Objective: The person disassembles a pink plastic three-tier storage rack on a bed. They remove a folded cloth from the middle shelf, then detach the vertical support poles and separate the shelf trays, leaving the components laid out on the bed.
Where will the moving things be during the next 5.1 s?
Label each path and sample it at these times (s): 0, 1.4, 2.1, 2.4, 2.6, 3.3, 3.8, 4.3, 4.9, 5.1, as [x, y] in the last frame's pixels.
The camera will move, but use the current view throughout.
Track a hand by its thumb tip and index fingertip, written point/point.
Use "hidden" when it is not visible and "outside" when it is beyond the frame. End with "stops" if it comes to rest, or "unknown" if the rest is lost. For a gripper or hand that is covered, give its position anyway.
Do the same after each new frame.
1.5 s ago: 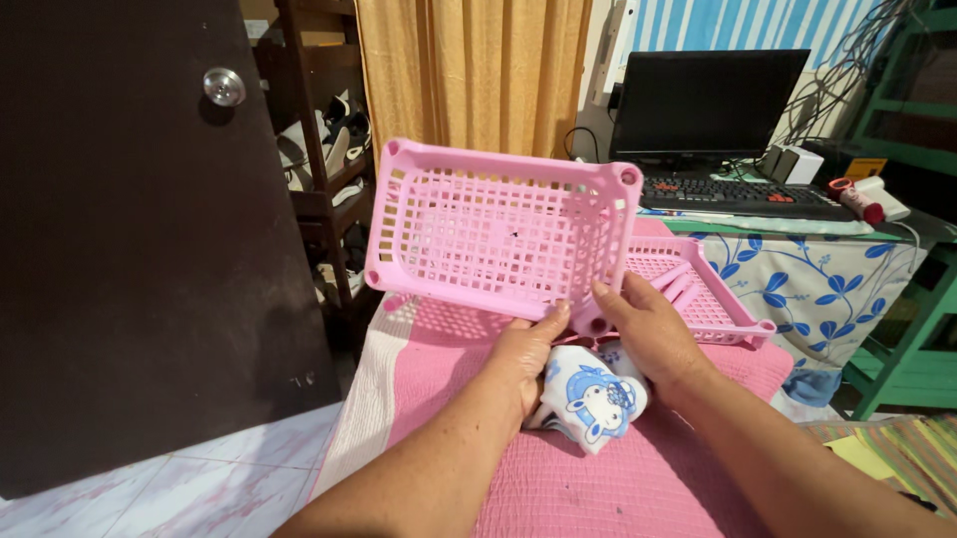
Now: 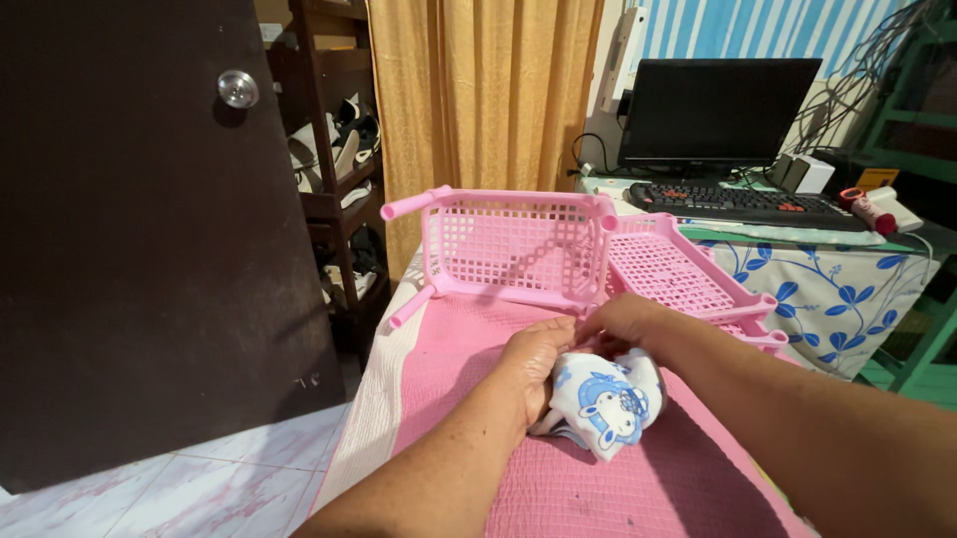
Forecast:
pink plastic shelf tray: [517, 251] [491, 253] [477, 264] [500, 265] [506, 262] [509, 266] [512, 260] [505, 268] [525, 262] [526, 263]
pink plastic support pole: [413, 308] [413, 308] [413, 308] [413, 308] [413, 308] [413, 308] [413, 308] [413, 308] [413, 308] [436, 330]
pink plastic support pole: hidden [625, 331] [605, 337] [611, 351] hidden hidden hidden hidden [638, 338] [634, 336]
left hand: [574, 323]/[588, 319] [566, 304]/[575, 313] [608, 306]/[613, 322] [623, 318]/[625, 334] [629, 319]/[629, 333] [632, 329]/[632, 340] [629, 342]/[628, 351] [628, 352]/[627, 356] [441, 279]/[435, 273] [445, 336]/[437, 351]
right hand: [578, 333]/[585, 337] [596, 312]/[591, 322] [610, 301]/[607, 328] [585, 286]/[578, 297] [586, 294]/[577, 318] [577, 331]/[580, 340] [590, 306]/[597, 321] [580, 320]/[589, 333] [620, 299]/[612, 312] [621, 309]/[617, 322]

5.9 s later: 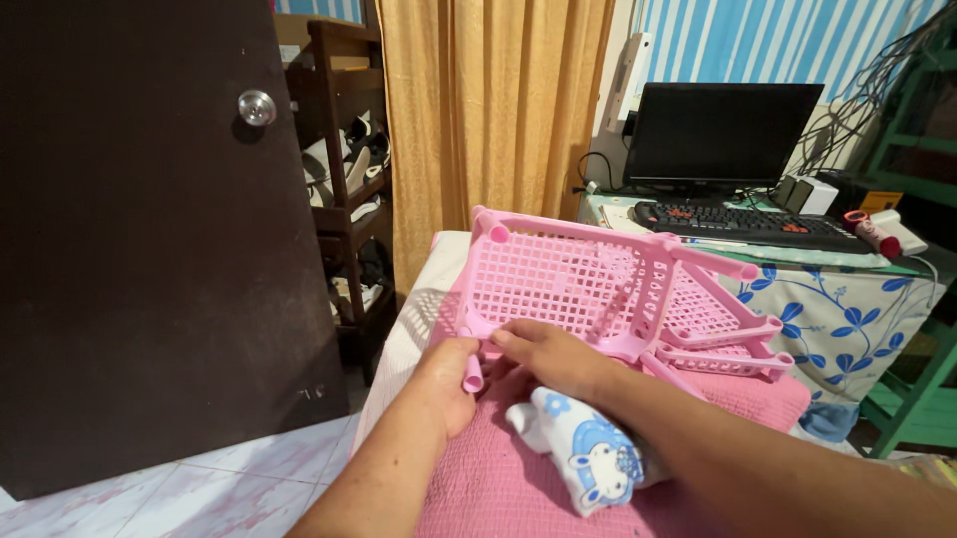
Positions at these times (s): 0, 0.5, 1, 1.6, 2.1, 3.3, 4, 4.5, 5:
pink plastic shelf tray: [561, 284] [566, 283] [556, 287] [555, 293] [556, 294] [551, 286] [562, 290] [541, 295] [533, 297]
pink plastic support pole: [474, 369] [477, 372] [472, 382] [466, 380] hidden hidden hidden [757, 365] [690, 315]
left hand: [477, 342]/[490, 336] [471, 325]/[483, 331] [484, 333]/[480, 337] [487, 335]/[484, 343] [488, 329]/[486, 341] [501, 330]/[502, 350] [486, 330]/[486, 354] [462, 333]/[465, 355] [458, 329]/[465, 345]
right hand: [500, 341]/[493, 352] [473, 364]/[472, 344] [461, 379]/[456, 387] [459, 378]/[451, 380] [457, 390]/[459, 387] [464, 366]/[449, 379] [471, 384]/[461, 390] [735, 352]/[715, 347] [653, 353]/[660, 367]

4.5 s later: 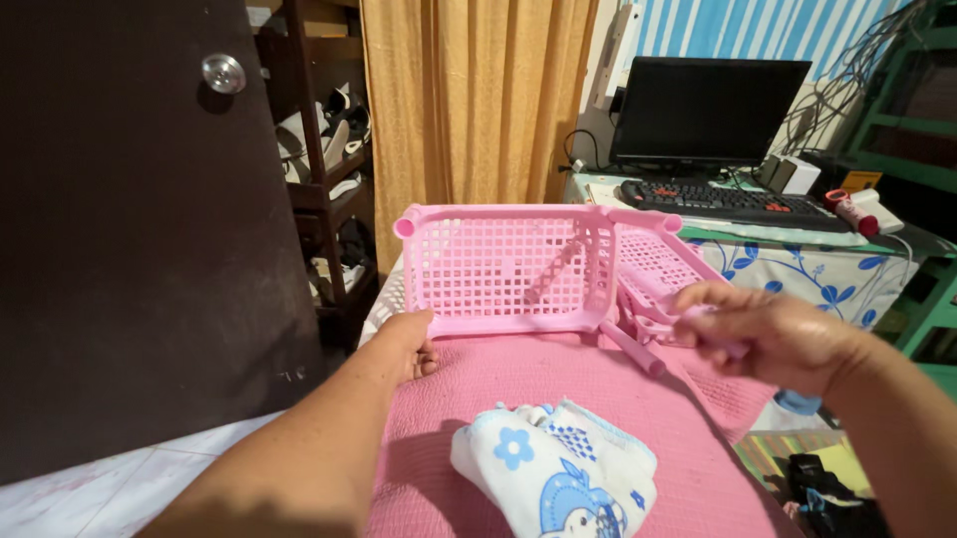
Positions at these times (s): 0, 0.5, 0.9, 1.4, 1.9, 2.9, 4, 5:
pink plastic shelf tray: [508, 269] [500, 271] [452, 263] [479, 257] [482, 259] [491, 259] [489, 266] [481, 256]
pink plastic support pole: [712, 330] [651, 284] stops
pink plastic support pole: [632, 348] [632, 348] [578, 351] [549, 369] [555, 377] [563, 379] [616, 361] [615, 368]
left hand: [429, 309]/[432, 331] [424, 306]/[432, 322] [506, 292]/[512, 303] [565, 322]/[565, 338] [567, 355]/[579, 366] [572, 350]/[586, 351] [553, 313]/[570, 327] [508, 312]/[535, 331]
right hand: [693, 319]/[674, 315] [617, 323]/[624, 337] [551, 319]/[546, 325] [554, 343]/[531, 348] [562, 317]/[555, 344] [555, 308]/[545, 339] [583, 315]/[581, 325] [586, 334]/[586, 353]

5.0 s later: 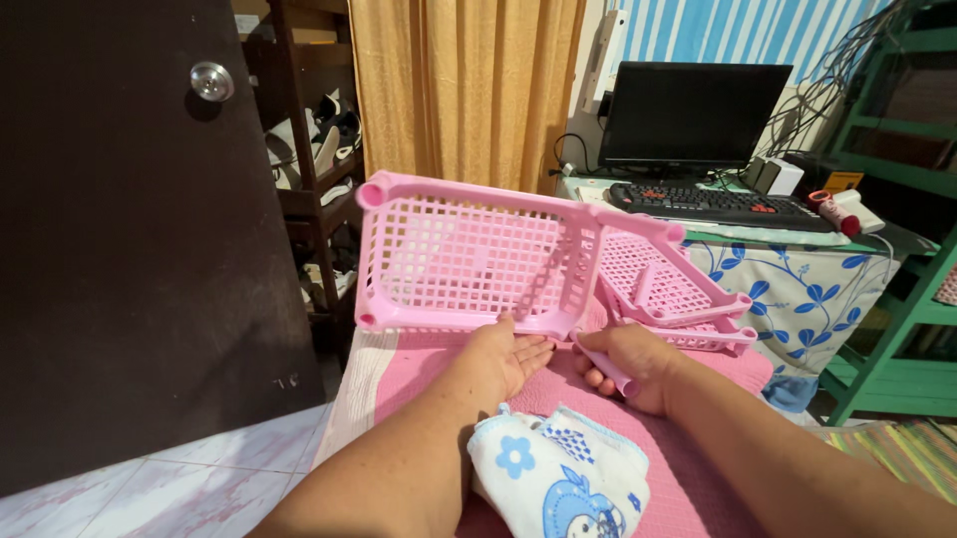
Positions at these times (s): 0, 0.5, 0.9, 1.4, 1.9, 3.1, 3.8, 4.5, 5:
pink plastic shelf tray: [476, 259] [472, 255] [443, 257] [483, 243] [509, 254] [500, 282] [484, 286] [488, 285] [496, 282]
pink plastic support pole: [604, 365] [603, 360] [580, 347] [572, 358] [561, 382] hidden [702, 293] hidden hidden
pink plastic support pole: [640, 224] [640, 224] [640, 224] [640, 224] [640, 224] [640, 224] [640, 224] [632, 275] [636, 273]
left hand: [503, 314]/[530, 334] [514, 319]/[531, 331] [536, 295]/[543, 313] [575, 319]/[582, 324] [586, 357]/[586, 360] [569, 341]/[582, 347] [562, 277]/[570, 282] [549, 236]/[557, 222] [573, 239]/[572, 234]
right hand: [580, 335]/[580, 355] [585, 331]/[577, 352] [565, 323]/[562, 337] [571, 296]/[577, 307] [568, 306]/[561, 317] [593, 312]/[588, 329] [672, 277]/[667, 275] [616, 247]/[613, 260] [604, 252]/[602, 268]

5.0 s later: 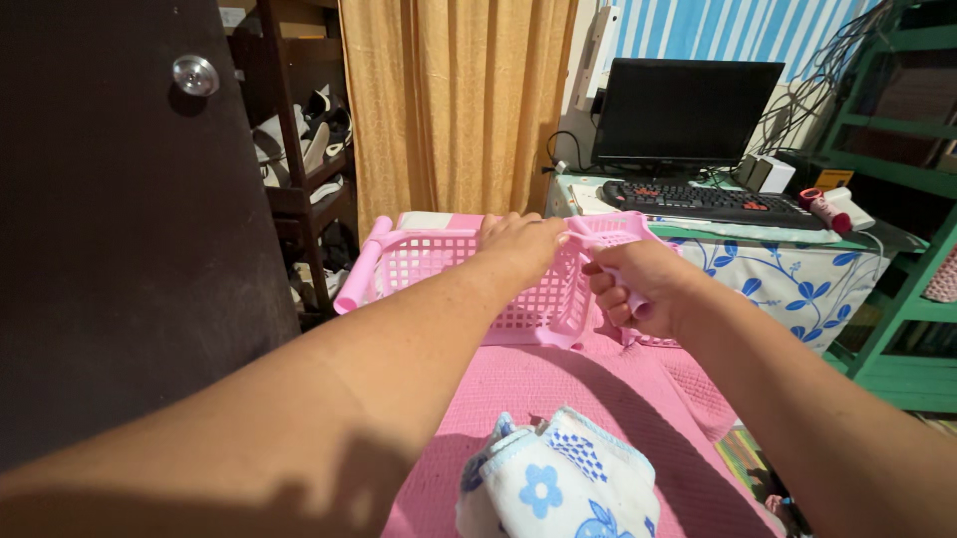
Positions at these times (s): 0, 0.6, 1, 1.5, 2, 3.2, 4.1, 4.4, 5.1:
pink plastic support pole: [621, 284] [619, 278] [615, 271] [618, 270] [615, 270] [623, 264] [612, 274] [624, 303] hidden
left hand: [564, 240]/[563, 235] [558, 236]/[562, 237] [555, 234]/[562, 240] [574, 247]/[561, 233] [583, 240]/[577, 237] [582, 229]/[564, 232] [580, 228]/[562, 234] [581, 228]/[565, 228] [565, 254]/[570, 234]
right hand: [595, 254]/[593, 270] [591, 253]/[595, 278] [594, 241]/[587, 265] [604, 251]/[593, 264] [589, 251]/[599, 289] [612, 240]/[592, 252] [608, 268]/[607, 280] [625, 296]/[622, 310] [589, 262]/[607, 235]

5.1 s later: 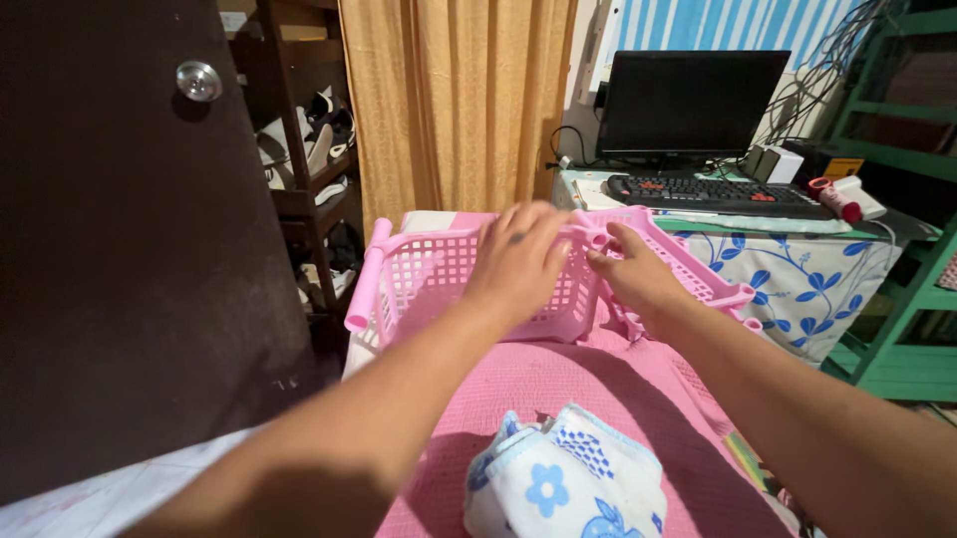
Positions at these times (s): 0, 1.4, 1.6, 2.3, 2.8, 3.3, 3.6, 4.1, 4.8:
pink plastic shelf tray: [481, 284] [501, 275] [501, 270] [506, 263] [501, 264] [501, 263] [497, 266] [499, 275] [502, 278]
pink plastic support pole: [365, 288] [380, 296] [403, 290] [406, 261] [405, 265] [401, 267] [401, 246] [682, 259] [647, 298]
left hand: [566, 243]/[570, 223] [357, 219]/[388, 242] [401, 211]/[415, 233] [410, 211]/[417, 227] [409, 213]/[414, 228] [408, 214]/[414, 230] [404, 223]/[409, 232] [406, 219]/[408, 237] [412, 206]/[418, 229]
right hand: [590, 251]/[607, 224] [391, 277]/[388, 312] [393, 261]/[374, 288] [395, 244]/[387, 266] [389, 265]/[394, 281] [386, 268]/[384, 281] [397, 245]/[382, 266] [662, 281]/[655, 287] [651, 267]/[648, 283]

